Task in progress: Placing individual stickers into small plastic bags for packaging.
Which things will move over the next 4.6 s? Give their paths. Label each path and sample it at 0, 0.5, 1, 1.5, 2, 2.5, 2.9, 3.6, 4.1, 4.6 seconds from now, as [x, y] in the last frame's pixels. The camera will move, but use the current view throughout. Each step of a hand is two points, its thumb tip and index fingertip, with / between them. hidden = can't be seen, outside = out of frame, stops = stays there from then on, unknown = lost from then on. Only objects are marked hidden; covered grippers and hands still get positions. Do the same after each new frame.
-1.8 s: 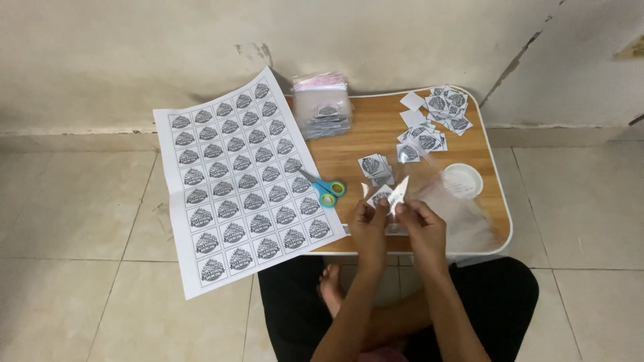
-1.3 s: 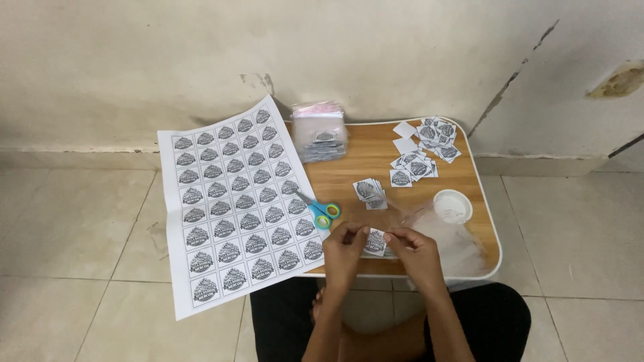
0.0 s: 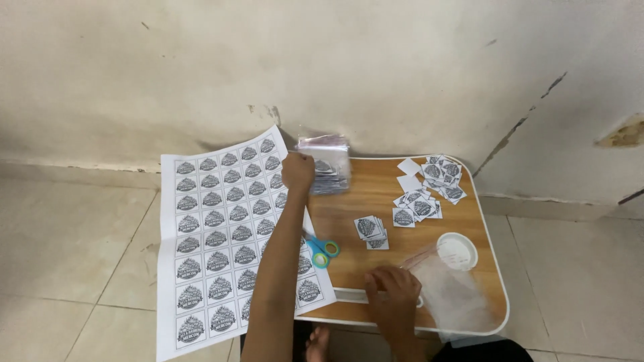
clear plastic bag: hidden hidden hidden [447, 280] [447, 280] [426, 273] [439, 257] [426, 267] [425, 279] [419, 270]
left hand: [307, 160]/[308, 166] [332, 187]/[325, 169] [449, 317]/[452, 286] [438, 291]/[427, 268] [430, 281]/[417, 260] [408, 276]/[401, 264] [398, 267]/[397, 250] [404, 259]/[401, 259] [408, 271]/[410, 269] [417, 288]/[415, 269]
right hand: [368, 280]/[371, 277] [384, 282]/[384, 275] unknown

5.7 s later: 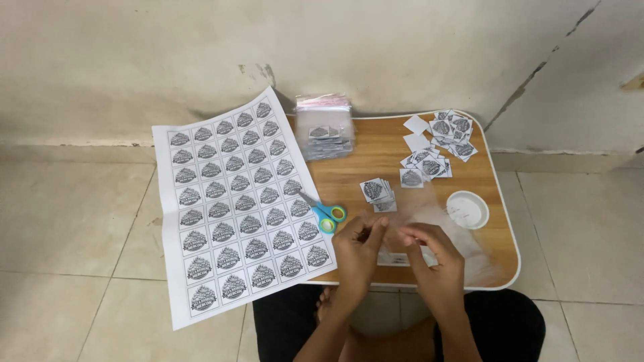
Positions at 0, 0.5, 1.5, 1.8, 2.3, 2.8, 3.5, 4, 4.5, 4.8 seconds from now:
clear plastic bag: [396, 227] [402, 228] [388, 223] [391, 238] [406, 233] [396, 244] [399, 249] [400, 250] [395, 246] [393, 246]
left hand: [385, 223]/[382, 230] [396, 231]/[384, 242] [394, 240]/[387, 234] [373, 234]/[365, 216] [389, 242]/[384, 248] [383, 241]/[387, 237] [388, 246]/[394, 242] [399, 250]/[405, 242] [384, 239]/[380, 236] [374, 236]/[374, 233]
right hand: [405, 245]/[402, 232] [395, 253]/[407, 224] [417, 243]/[412, 226] [428, 244]/[424, 238] [439, 248]/[459, 225] [426, 250]/[420, 232] [417, 246]/[417, 238] [416, 248]/[416, 240] [417, 249]/[419, 247] [428, 246]/[422, 235]

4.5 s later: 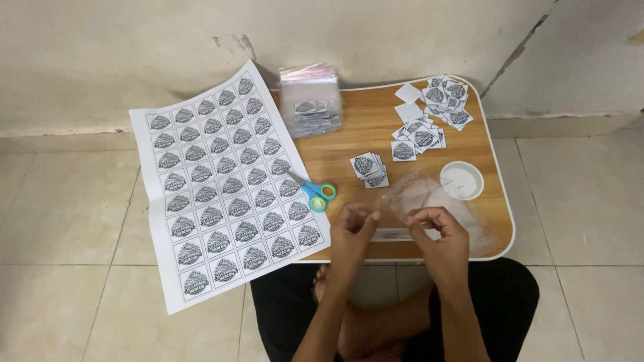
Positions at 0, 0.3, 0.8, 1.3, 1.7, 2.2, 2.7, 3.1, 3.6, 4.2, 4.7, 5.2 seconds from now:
clear plastic bag: [387, 220] [386, 220] [390, 217] [390, 221] [395, 219] [392, 221] [387, 221] [372, 228] [351, 224] [334, 224] [334, 218] [338, 220]
left hand: [376, 214]/[373, 211] [366, 211]/[366, 208] [370, 211]/[370, 210] [369, 210]/[371, 206] [378, 214]/[378, 209] [367, 208]/[371, 209] [367, 213]/[373, 205] [364, 222]/[373, 191] [331, 213]/[315, 183] [296, 210]/[289, 184] [297, 202]/[290, 179] [301, 202]/[294, 182]
right hand: [410, 222]/[412, 220] [420, 218]/[415, 207] [428, 219]/[417, 208] [421, 228]/[411, 216] [418, 233]/[400, 210] [425, 235]/[398, 208] [430, 230]/[393, 201] [413, 228]/[389, 195] [398, 228]/[379, 214] [367, 168]/[377, 151] [375, 160]/[379, 154] [365, 165]/[369, 158]

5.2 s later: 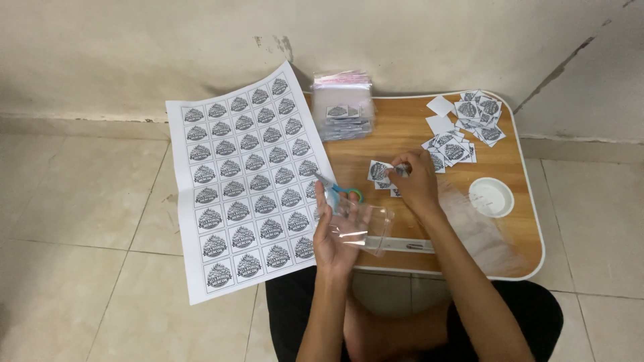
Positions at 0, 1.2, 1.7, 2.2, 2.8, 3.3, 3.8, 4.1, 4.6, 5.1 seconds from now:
clear plastic bag: [360, 224] [397, 228] [402, 237] [409, 233] [411, 239] [418, 233] [438, 215] [433, 212] [417, 219] [411, 180]
square paper logo sticker: [401, 169] [394, 222] [394, 226] [405, 224] [405, 233] [404, 230] [416, 223] [425, 230] [426, 238] [403, 200]
left hand: [326, 204]/[319, 183] [380, 222]/[377, 179] [395, 232]/[401, 187] [386, 229]/[399, 187] [392, 221]/[396, 217] [391, 223]/[392, 217] [399, 224]/[396, 221] [413, 226]/[402, 213] [411, 226]/[394, 196] [379, 193]/[380, 190]
right hand: [389, 172]/[393, 166] [419, 258]/[406, 238] [436, 272]/[413, 239] [433, 253]/[423, 236] [437, 251]/[424, 240] [446, 250]/[440, 230] [434, 244]/[432, 231] [437, 243]/[435, 236] [436, 243]/[435, 235] [471, 231]/[472, 218]

